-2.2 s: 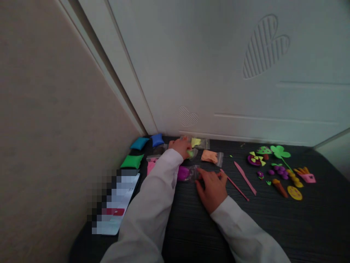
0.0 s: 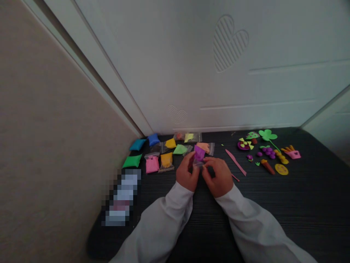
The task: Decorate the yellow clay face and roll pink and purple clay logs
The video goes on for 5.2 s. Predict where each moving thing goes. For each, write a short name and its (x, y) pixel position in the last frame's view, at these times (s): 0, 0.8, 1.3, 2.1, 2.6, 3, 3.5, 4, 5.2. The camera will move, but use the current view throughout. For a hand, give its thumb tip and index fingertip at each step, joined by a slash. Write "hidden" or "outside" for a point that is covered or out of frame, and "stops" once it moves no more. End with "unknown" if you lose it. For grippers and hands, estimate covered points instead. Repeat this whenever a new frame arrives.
bag of purple clay: (199, 155) (201, 161) (198, 160) (199, 163) (199, 161) (199, 164) (199, 168) (199, 168) (192, 161)
left hand: (197, 165)/(196, 153) (202, 169)/(201, 157) (194, 157)/(194, 155) (197, 159)/(196, 155) (198, 167)/(196, 151) (198, 167)/(198, 158) (200, 168)/(199, 163) (198, 167)/(198, 163) (189, 162)/(188, 154)
right hand: (205, 169)/(204, 165) (208, 165)/(206, 161) (209, 161)/(211, 160) (208, 165)/(201, 158) (207, 165)/(200, 157) (203, 170)/(199, 162) (203, 171)/(199, 167) (203, 170)/(199, 163) (212, 162)/(211, 162)

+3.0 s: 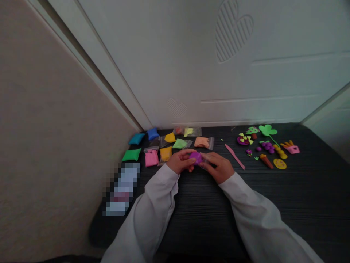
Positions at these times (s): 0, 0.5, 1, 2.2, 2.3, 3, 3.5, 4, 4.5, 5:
bag of purple clay: (197, 158) (195, 161) (196, 162) (192, 155) (194, 156) (191, 158) (183, 153) (184, 154) (179, 157) (179, 157)
small purple clay piece: hidden hidden hidden hidden hidden (208, 154) (217, 148) (210, 160) (203, 173) (203, 173)
left hand: (196, 161)/(196, 152) (198, 162)/(197, 157) (197, 161)/(196, 157) (188, 156)/(187, 148) (188, 156)/(187, 148) (196, 160)/(190, 152) (189, 153)/(185, 147) (186, 156)/(184, 144) (179, 154)/(180, 145) (159, 150)/(153, 143)
right hand: (201, 164)/(198, 156) (201, 164)/(198, 161) (201, 164)/(197, 157) (210, 156)/(209, 156) (210, 156)/(208, 155) (209, 156)/(206, 156) (218, 148)/(215, 143) (199, 174)/(203, 174) (206, 166)/(202, 164) (212, 156)/(209, 154)

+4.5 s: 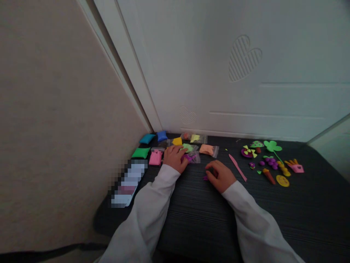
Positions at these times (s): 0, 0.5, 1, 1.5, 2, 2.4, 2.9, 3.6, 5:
bag of pink clay: (156, 157) (157, 156) (158, 154) (200, 160) (204, 164) (209, 155) (202, 159) (201, 161) (203, 163)
left hand: (185, 157)/(186, 149) (166, 151)/(161, 145) (161, 157)/(154, 146) (197, 165)/(203, 152) (199, 169)/(206, 158) (206, 171)/(205, 165) (204, 168)/(204, 171) (203, 169)/(203, 176) (203, 166)/(204, 161)
right hand: (209, 173)/(206, 170) (216, 163)/(213, 161) (216, 164)/(213, 162) (213, 162)/(210, 157) (210, 165)/(209, 167) (209, 167)/(209, 168) (206, 169)/(206, 172) (211, 166)/(209, 167) (211, 169)/(206, 167)

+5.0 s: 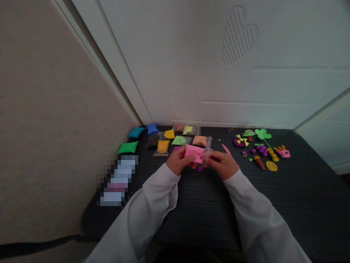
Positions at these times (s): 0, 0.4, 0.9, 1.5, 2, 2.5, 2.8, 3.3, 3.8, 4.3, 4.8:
bag of pink clay: (196, 154) (196, 153) (195, 153) (183, 146) (146, 135) (147, 146) (151, 145) (150, 144) (142, 155) stops
small pink clay piece: hidden hidden hidden (224, 143) (218, 151) (214, 151) (213, 151) (213, 153) (213, 165) (213, 177) (214, 189)
left hand: (197, 157)/(197, 152) (196, 155)/(196, 150) (200, 159)/(196, 151) (186, 147)/(182, 142) (150, 135)/(137, 130) (151, 145)/(139, 143) (154, 143)/(140, 140) (148, 144)/(141, 136) (162, 144)/(157, 133) (186, 157)/(189, 148) (184, 156)/(188, 148)
right hand: (205, 159)/(199, 158) (202, 161)/(199, 159) (200, 163)/(199, 164) (228, 142)/(225, 144) (219, 150)/(220, 147) (217, 147)/(218, 144) (218, 146)/(215, 147) (216, 151)/(211, 148) (218, 205)/(213, 194) (216, 223)/(211, 193) (218, 218)/(213, 190)

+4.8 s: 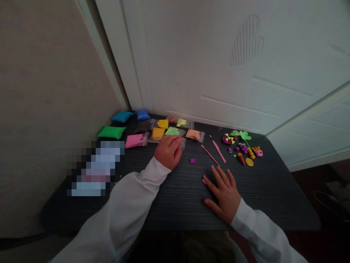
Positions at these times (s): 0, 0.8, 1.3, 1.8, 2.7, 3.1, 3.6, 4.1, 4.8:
small pink clay piece: (204, 180) (205, 180) (206, 177) (206, 174) hidden hidden hidden (202, 175) (206, 173)
right hand: (206, 205)/(203, 181) (208, 203)/(205, 179) (207, 200)/(204, 177) (204, 197)/(203, 174) (205, 195)/(204, 173) (205, 193)/(205, 172) (205, 191)/(206, 170) stops

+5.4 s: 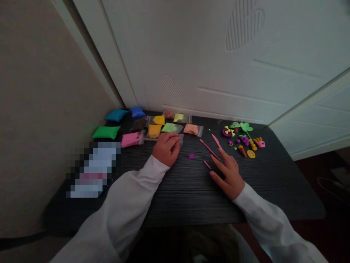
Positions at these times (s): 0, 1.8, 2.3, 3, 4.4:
right hand: (213, 173)/(211, 158) (229, 180)/(225, 177) (225, 183)/(220, 176) (205, 194)/(198, 171) (204, 191)/(200, 169)

